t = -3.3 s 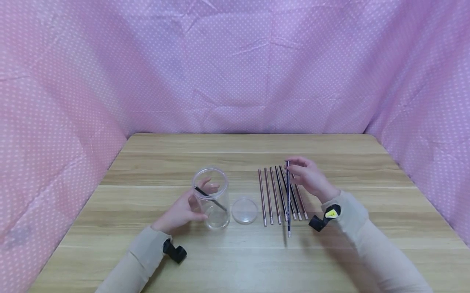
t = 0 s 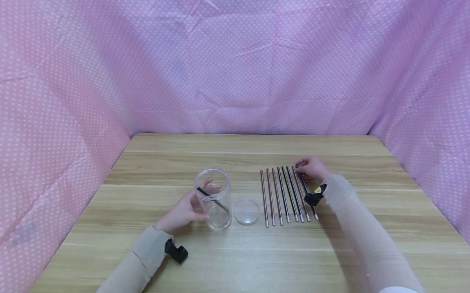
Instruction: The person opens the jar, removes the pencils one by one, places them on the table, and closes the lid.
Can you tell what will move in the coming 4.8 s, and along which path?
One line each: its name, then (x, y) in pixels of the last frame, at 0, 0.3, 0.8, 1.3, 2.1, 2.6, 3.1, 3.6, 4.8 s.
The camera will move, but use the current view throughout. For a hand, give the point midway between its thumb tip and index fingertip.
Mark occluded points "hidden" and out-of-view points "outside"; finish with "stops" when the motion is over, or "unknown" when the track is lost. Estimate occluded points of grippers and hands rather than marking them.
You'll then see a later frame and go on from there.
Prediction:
blue striped pencil: (307, 191) (306, 191) (305, 192) (300, 182) stops
right hand: (296, 168) (296, 169) (296, 170) (298, 163) (271, 165) (245, 168) (212, 176) (196, 195) (194, 199)

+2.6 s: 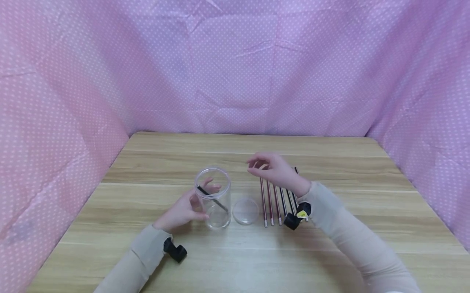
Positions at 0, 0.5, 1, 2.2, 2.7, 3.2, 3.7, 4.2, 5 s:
right hand: (246, 168) (214, 176) (198, 195) (196, 199) (198, 200) (201, 197) (202, 191) stops

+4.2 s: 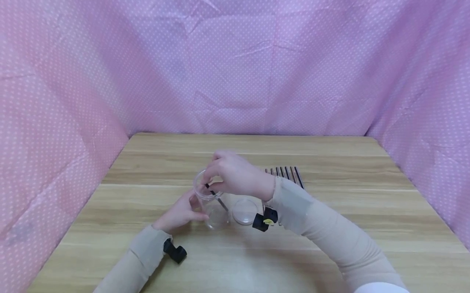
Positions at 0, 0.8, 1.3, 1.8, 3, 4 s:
black striped pencil: (218, 199) (220, 198) (217, 192) (215, 178) (267, 137) (305, 182)
right hand: (202, 191) (204, 190) (203, 182) (206, 159) (277, 91) (296, 149)

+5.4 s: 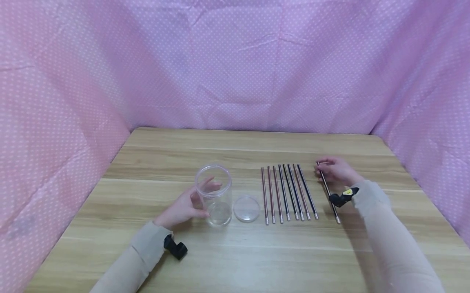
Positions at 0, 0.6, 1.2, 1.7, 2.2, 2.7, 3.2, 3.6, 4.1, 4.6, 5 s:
black striped pencil: (328, 191) (324, 192) (317, 191) (316, 194) stops
right hand: (317, 166) (307, 166) (304, 166) (303, 167) (304, 164) (298, 160) (274, 164) (255, 178) (240, 200) (235, 217) (236, 220)

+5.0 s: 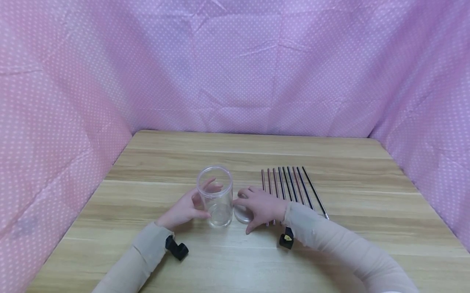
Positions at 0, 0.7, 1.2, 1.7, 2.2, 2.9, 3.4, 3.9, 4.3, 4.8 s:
clear plastic jar lid: (245, 210) (246, 201) (246, 185) (243, 169) (224, 176) (213, 180) stops
right hand: (236, 221) (238, 203) (242, 186) (237, 171) (216, 180) (205, 183) (205, 183) (205, 183) (204, 184) (210, 175)

